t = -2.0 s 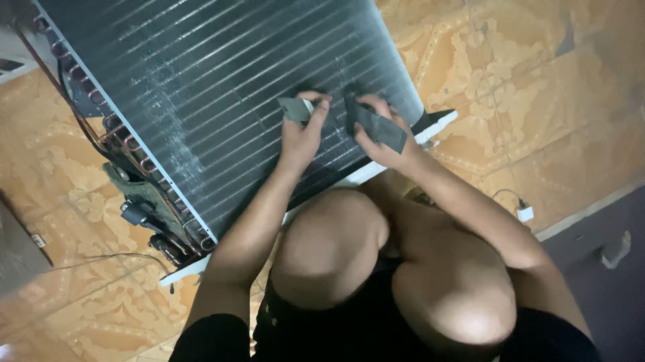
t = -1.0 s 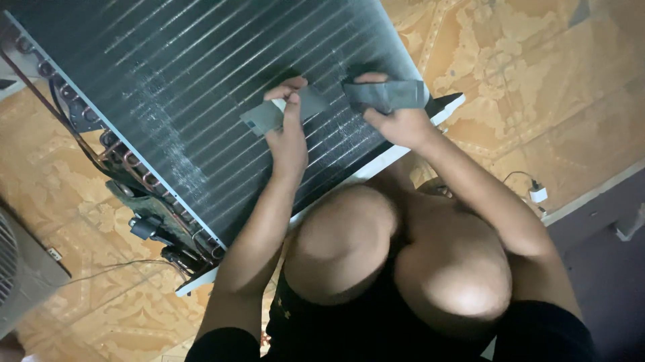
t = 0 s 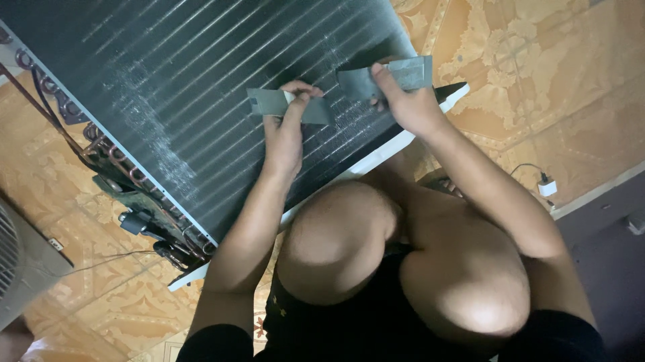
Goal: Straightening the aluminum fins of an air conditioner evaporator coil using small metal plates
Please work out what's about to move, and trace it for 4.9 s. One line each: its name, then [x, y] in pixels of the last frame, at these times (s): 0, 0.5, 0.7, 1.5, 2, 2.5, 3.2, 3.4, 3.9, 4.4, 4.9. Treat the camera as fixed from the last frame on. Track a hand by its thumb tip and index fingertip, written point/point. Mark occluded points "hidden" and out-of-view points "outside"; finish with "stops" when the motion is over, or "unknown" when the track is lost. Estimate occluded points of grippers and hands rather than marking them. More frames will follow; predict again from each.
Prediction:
metal plate with white tape band: [288, 106] [329, 133] [335, 138] [222, 273] [217, 236] [190, 269] [188, 269] [189, 269] [185, 271] [188, 249] [194, 252]
plain gray metal plate: [386, 77] [453, 72] outside outside outside [341, 167] [353, 162] [352, 160] [346, 151] [344, 152] [358, 151]
left hand: [302, 99]/[309, 89] [326, 129]/[333, 108] [338, 147]/[345, 119] [228, 260]/[211, 256] [220, 225]/[206, 218] [194, 258]/[184, 250] [190, 257]/[182, 248] [191, 255]/[184, 248] [186, 256]/[177, 250] [187, 235]/[181, 229] [190, 239]/[184, 236]
right hand: [377, 69]/[370, 76] [469, 60]/[454, 46] outside outside outside [328, 180]/[331, 154] [342, 162]/[351, 142] [341, 161]/[350, 141] [336, 151]/[344, 131] [336, 153]/[344, 132] [347, 153]/[357, 133]

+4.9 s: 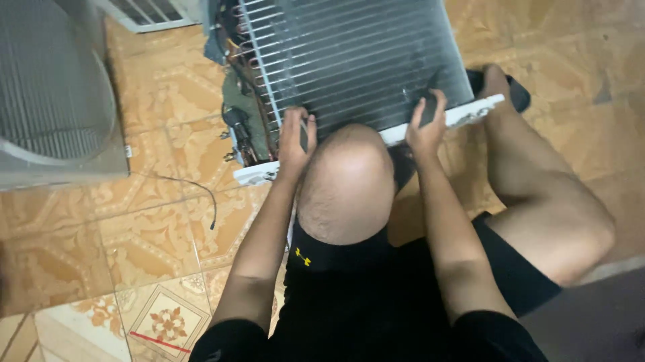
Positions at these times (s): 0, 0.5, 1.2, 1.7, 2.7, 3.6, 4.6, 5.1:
metal plate with white tape band: [304, 132] [309, 131] [314, 130] [316, 128] [327, 148] [331, 119] [401, 53] [409, 73]
plain gray metal plate: [428, 104] [434, 101] [431, 94] [439, 39] [506, 109] [518, 68] [479, 50] [460, 63]
left hand: [311, 116]/[306, 117] [314, 121]/[311, 117] [320, 130]/[314, 115] [325, 122]/[314, 109] [332, 143]/[329, 128] [342, 114]/[339, 104] [415, 64]/[415, 39] [422, 81]/[426, 62]
right hand: [422, 103]/[431, 91] [425, 102]/[433, 93] [424, 93]/[431, 81] [431, 45]/[443, 27] [523, 120]/[524, 93] [498, 78]/[518, 61] [472, 53]/[482, 39] [454, 67]/[458, 48]

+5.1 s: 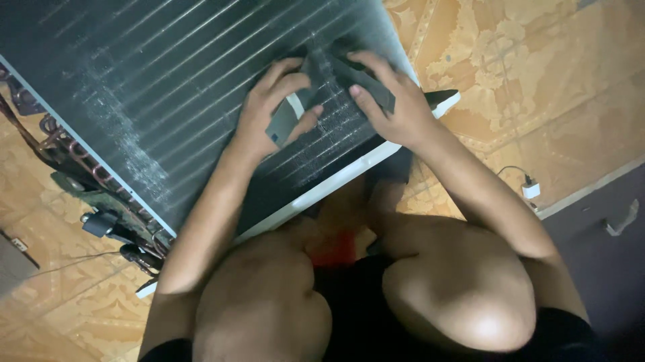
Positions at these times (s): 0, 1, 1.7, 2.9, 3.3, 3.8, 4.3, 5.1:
metal plate with white tape band: [292, 106] [295, 101] [297, 108] [296, 112] [289, 107] [265, 114] [122, 152] [56, 177]
plain gray metal plate: [364, 80] [366, 82] [375, 76] [378, 94] [380, 93] [417, 63] [301, 80] [149, 115]
left hand: [317, 110]/[312, 84] [316, 112]/[305, 80] [319, 122]/[312, 86] [315, 126]/[312, 100] [313, 124]/[309, 99] [277, 118]/[284, 103] [144, 146]/[122, 123] [68, 173]/[55, 154]
right hand: [356, 88]/[356, 54] [362, 87]/[355, 62] [368, 87]/[356, 53] [367, 102]/[359, 74] [367, 105]/[363, 70] [400, 80]/[388, 57] [290, 107]/[270, 73] [135, 128]/[118, 106]

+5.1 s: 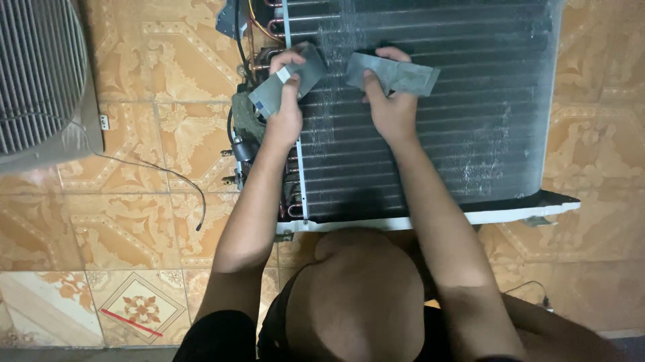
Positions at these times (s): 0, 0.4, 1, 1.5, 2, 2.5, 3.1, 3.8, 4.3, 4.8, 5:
metal plate with white tape band: [286, 79] [284, 81] [287, 86] [282, 82] [284, 83] [289, 90] [294, 105] [330, 187] [326, 203] [334, 192] [338, 181]
plain gray metal plate: [393, 75] [390, 84] [363, 84] [359, 83] [358, 87] [447, 53] [638, 105] outside outside [544, 168] [544, 172]
left hand: [295, 82]/[303, 62] [295, 82]/[300, 61] [298, 89]/[303, 75] [295, 84]/[300, 71] [294, 87]/[301, 72] [303, 89]/[307, 77] [304, 103]/[311, 84] [340, 187]/[349, 156] [333, 196]/[342, 171] [337, 188]/[345, 170] [341, 172]/[351, 158]
right hand: [368, 77]/[378, 54] [367, 85]/[379, 61] [338, 84]/[358, 55] [335, 85]/[351, 59] [333, 87]/[350, 58] [430, 48]/[458, 29] [643, 121]/outside outside outside [580, 157]/[534, 147] [554, 163]/[531, 155]

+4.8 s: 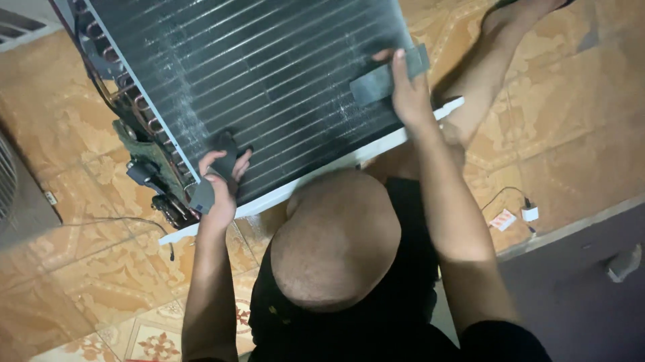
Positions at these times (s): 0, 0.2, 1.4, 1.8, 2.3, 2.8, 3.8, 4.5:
metal plate with white tape band: [215, 176] [209, 165] [236, 75] [240, 84] [212, 68] [182, 71] [214, 75] [207, 74]
plain gray metal plate: [389, 76] [394, 80] [351, 42] [349, 51] [360, 38] [285, 34] [282, 47] [279, 50]
left hand: [209, 172]/[223, 153] [202, 156]/[217, 141] [263, 79]/[249, 60] [258, 92]/[260, 79] [232, 83]/[225, 55] [201, 69]/[178, 56] [240, 85]/[214, 57] [236, 84]/[207, 59]
right hand: [404, 53]/[377, 61] [392, 68]/[380, 70] [339, 48]/[346, 22] [337, 53]/[345, 28] [333, 53]/[338, 17] [269, 44]/[261, 13] [265, 49]/[256, 30] [263, 53]/[254, 34]

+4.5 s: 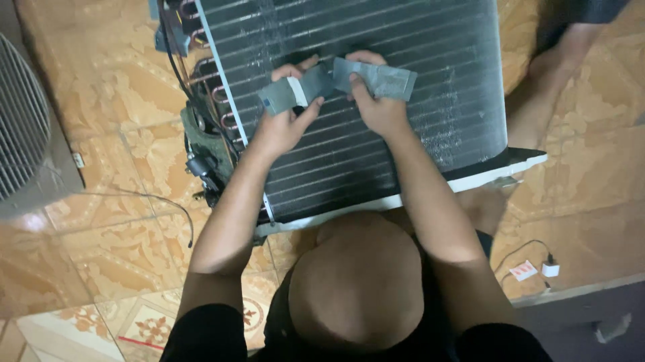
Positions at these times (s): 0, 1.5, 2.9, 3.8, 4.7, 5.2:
metal plate with white tape band: [295, 89] [290, 82] [276, 76] [281, 93] [300, 92] [305, 96]
plain gray metal plate: [374, 79] [365, 61] [365, 60] [375, 70] [368, 74] [402, 76]
left hand: [319, 104]/[302, 76] [319, 100]/[295, 64] [305, 91]/[279, 60] [305, 99]/[280, 80] [318, 103]/[305, 77] [324, 105]/[312, 81]
right hand: [354, 78]/[353, 58] [346, 61]/[356, 31] [344, 60]/[351, 34] [357, 77]/[366, 47] [357, 73]/[365, 47] [380, 81]/[418, 46]

